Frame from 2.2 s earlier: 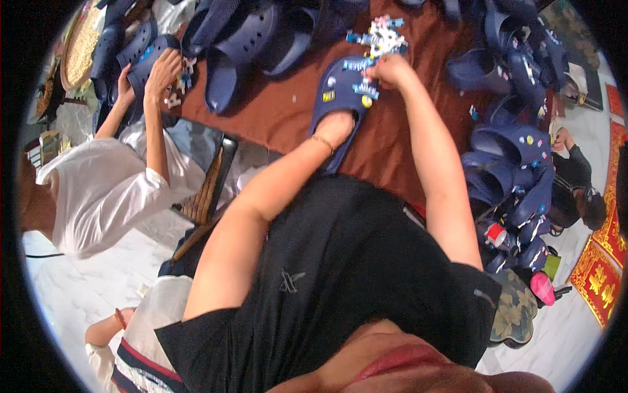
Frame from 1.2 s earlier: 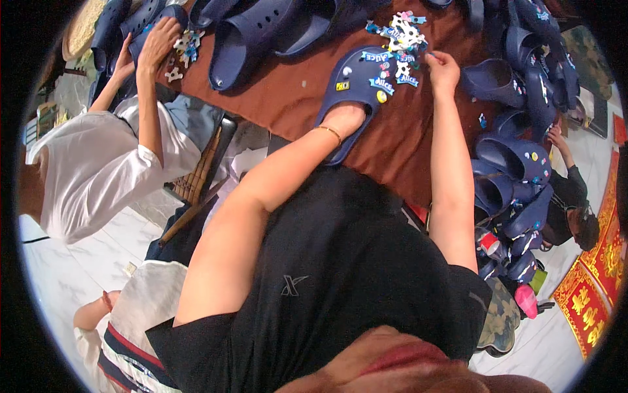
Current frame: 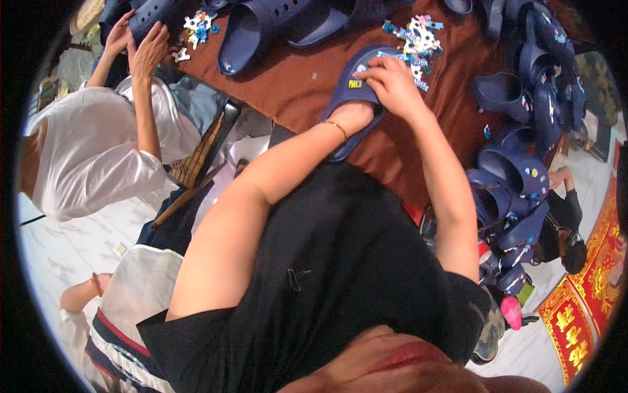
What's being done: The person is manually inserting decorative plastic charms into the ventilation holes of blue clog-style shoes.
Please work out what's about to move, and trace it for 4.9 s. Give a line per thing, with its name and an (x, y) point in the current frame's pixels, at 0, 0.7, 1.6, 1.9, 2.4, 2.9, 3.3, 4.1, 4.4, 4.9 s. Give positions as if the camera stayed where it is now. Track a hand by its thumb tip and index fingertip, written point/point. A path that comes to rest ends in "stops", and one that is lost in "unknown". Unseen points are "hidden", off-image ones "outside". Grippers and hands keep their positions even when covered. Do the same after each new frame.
navy clog with charms: (360, 93) (358, 90) outside outside outside outside outside hidden hidden hidden
navy clog with charms: hidden hidden (553, 124) (547, 119) (538, 96) (360, 132) (365, 85) (360, 85) stops
white cartoon figure charm: hidden hidden hidden hidden hidden hidden (413, 67) (357, 64) (355, 62) (355, 59)
left hand: (372, 109)/(375, 97) (372, 135)/(369, 111) unknown
right hand: (372, 80)/(367, 76) (409, 116)/(409, 110) (459, 114)/(462, 109) (538, 132)/(552, 141) (521, 109)/(531, 107) (395, 95)/(388, 87) (409, 73)/(419, 68) (365, 63)/(366, 62) (362, 56)/(372, 55) (348, 59)/(346, 55)

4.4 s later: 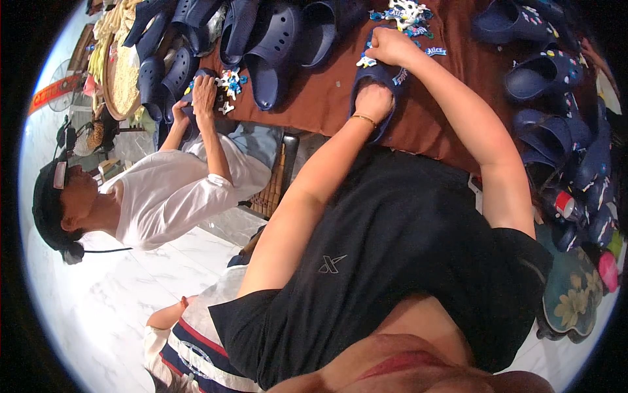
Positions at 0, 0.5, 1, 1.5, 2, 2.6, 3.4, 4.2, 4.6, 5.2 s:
small blue charm: hidden hidden hidden hidden hidden (409, 35) (387, 41) (385, 39) (382, 39) hidden
right hand: (368, 53)/(377, 48) (357, 61)/(355, 58) (364, 52)/(363, 50) (366, 64)/(365, 61) (378, 66)/(369, 64) (414, 42)/(415, 35) (392, 43)/(390, 39) (388, 33)/(388, 29) (385, 38)/(381, 34) (383, 38)/(385, 25)

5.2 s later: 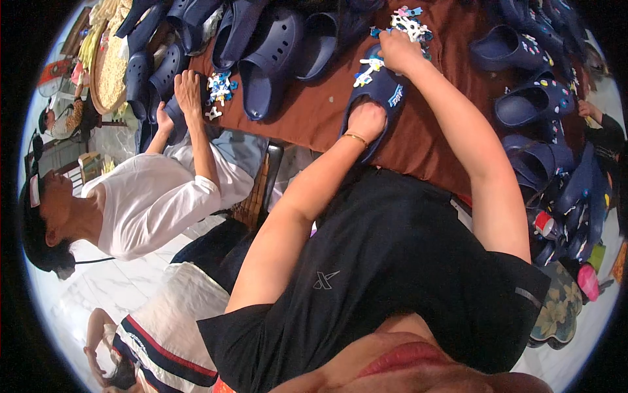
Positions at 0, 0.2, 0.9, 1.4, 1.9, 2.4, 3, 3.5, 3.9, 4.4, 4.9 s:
navy clog with charms: (375, 94) (376, 94) (372, 95) outside outside outside outside stops
navy clog with charms: (535, 100) (535, 100) (535, 100) (535, 100) (535, 100) (548, 102) (467, 75) (363, 107) (365, 106) (369, 112) (369, 113)
blue Alice banner charm: (431, 75) (431, 75) (431, 75) (431, 75) (431, 75) (431, 75) (431, 75) (427, 71) (422, 66) (383, 70) (377, 71)
left hand: (381, 116)/(376, 120) (383, 115)/(377, 119) (386, 133)/(382, 119) outside outside outside (409, 96)/(426, 88) (377, 125)/(377, 119) (381, 118)/(376, 113) (387, 76)/(385, 65) (390, 80)/(388, 70)
right hand: (382, 54)/(385, 41) (386, 52)/(389, 42) (432, 106)/(431, 101) (430, 108)/(429, 103) (427, 112)/(426, 107) (517, 86)/(533, 84) (488, 94)/(505, 78) (415, 87)/(414, 73) (430, 74)/(431, 68) (389, 70)/(391, 67) (387, 70)/(387, 59)

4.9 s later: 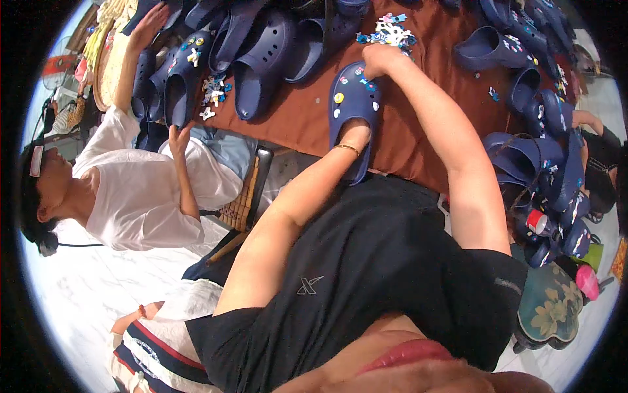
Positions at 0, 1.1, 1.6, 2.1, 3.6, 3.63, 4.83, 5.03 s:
blue Alice banner charm: (364, 76) (370, 76) (369, 74) (382, 73) (375, 72) (375, 74) (378, 71) (378, 70)
left hand: (374, 81)/(373, 73) (369, 94)/(362, 83) (376, 98)/(368, 89) (382, 103)/(374, 92) (376, 90)/(373, 84) (375, 87)/(372, 80) (372, 118)/(364, 100) (369, 117)/(365, 99)
right hand: (372, 74)/(374, 65) (383, 84)/(381, 82) (375, 91)/(377, 79) (384, 92)/(393, 90) (386, 62)/(393, 56) (388, 61)/(395, 56) (338, 112)/(337, 103) (335, 116)/(333, 109)

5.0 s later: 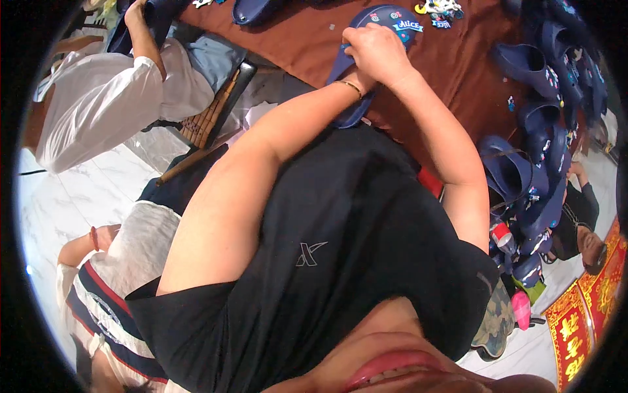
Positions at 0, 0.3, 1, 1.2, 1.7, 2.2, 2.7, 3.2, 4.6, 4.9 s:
navy clog with charms: (365, 61) (366, 59) (375, 56) (374, 56) (381, 55) outside outside outside stops
navy clog with charms: (527, 68) (527, 68) (527, 68) (527, 68) (527, 68) (527, 68) (527, 68) (530, 82) (368, 50) (364, 52)
blue Alice banner charm: (408, 26) (408, 26) (408, 25) (408, 26) (409, 28) outside hidden hidden hidden hidden
small blue charm: hidden hidden (445, 28) (449, 53) (442, 62) (443, 63) (465, 67) hidden hidden hidden
left hand: (378, 65)/(382, 47) (393, 54)/(389, 33) (400, 37)/(392, 25) (388, 53)/(381, 37) (373, 95)/(376, 76) (394, 22)/(397, 4) outside (388, 36)/(405, 20) (371, 78)/(361, 75) (366, 80)/(359, 77)
right hand: (349, 50)/(350, 41) (368, 28)/(367, 15) (447, 31)/(446, 28) (452, 54)/(452, 52) (442, 64)/(445, 62) (441, 64)/(444, 63) (471, 66)/(471, 63) (505, 60)/(500, 69) (391, 53)/(400, 59) (386, 50)/(394, 56)

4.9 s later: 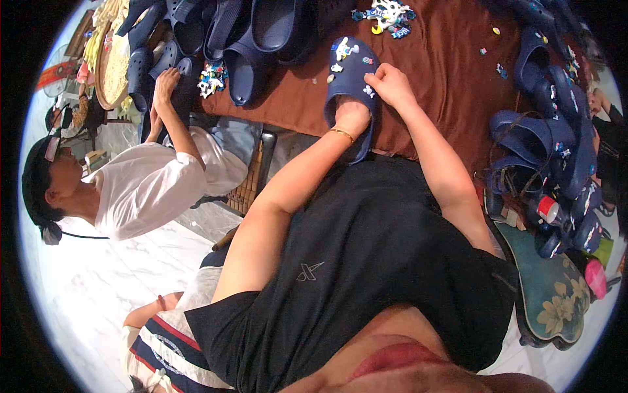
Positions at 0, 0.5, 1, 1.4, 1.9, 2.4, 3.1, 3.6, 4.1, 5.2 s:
navy clog with charms: (351, 90) (352, 91) (353, 92) (354, 91) (355, 91) (350, 91) (372, 94) (367, 98) (372, 91) outside
small blue charm: hidden hidden (386, 88) (385, 80) (376, 81) (367, 83) (396, 89) hidden hidden hidden
left hand: (366, 114)/(360, 114) (364, 104)/(360, 101) (364, 108)/(361, 108) (362, 111)/(360, 112) (368, 113)/(365, 114) (364, 101)/(358, 87) (380, 118)/(372, 117) (382, 116)/(376, 117) (381, 116)/(376, 113) outside
right hand: (366, 80)/(378, 81) (376, 96)/(374, 89) (379, 89)/(377, 81) (386, 87)/(385, 73) (380, 92)/(375, 85) (376, 88)/(371, 74) (465, 42)/(467, 39) (365, 67)/(359, 64) (399, 59)/(393, 54) (446, 79)/(448, 76)

